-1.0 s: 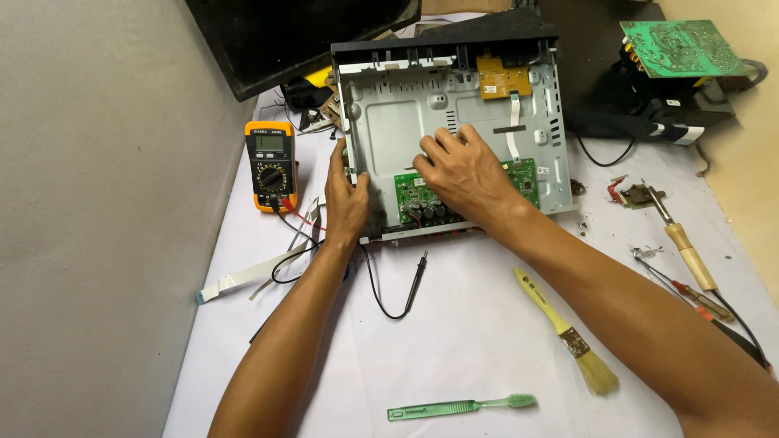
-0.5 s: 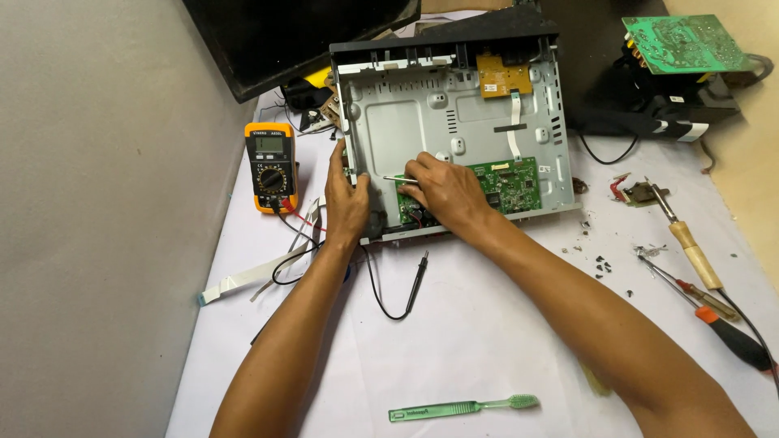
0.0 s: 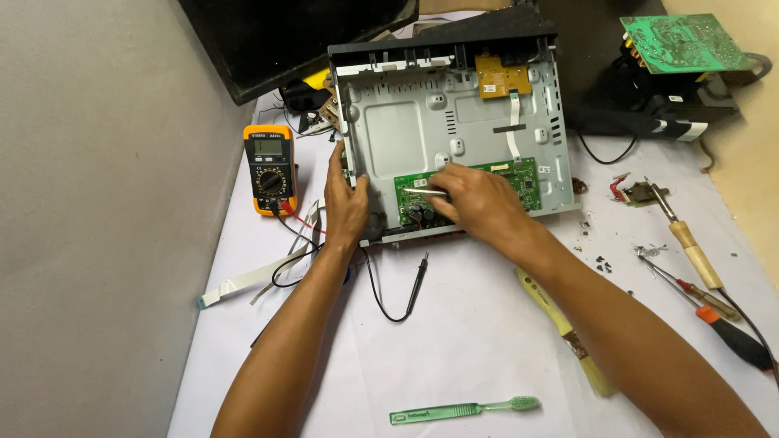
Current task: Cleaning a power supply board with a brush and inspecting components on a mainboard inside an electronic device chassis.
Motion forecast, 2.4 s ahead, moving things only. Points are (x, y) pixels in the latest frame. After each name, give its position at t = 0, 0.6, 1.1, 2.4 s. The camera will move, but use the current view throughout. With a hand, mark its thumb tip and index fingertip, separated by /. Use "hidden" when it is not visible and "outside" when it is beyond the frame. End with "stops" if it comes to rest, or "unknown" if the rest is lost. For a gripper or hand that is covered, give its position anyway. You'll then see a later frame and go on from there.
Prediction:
small thin metal tool with dark handle: (432, 192) (545, 238) hidden hidden
right hand: (435, 203)/(435, 192) (535, 243)/(532, 231) (432, 239)/(429, 219) (400, 227)/(416, 223)

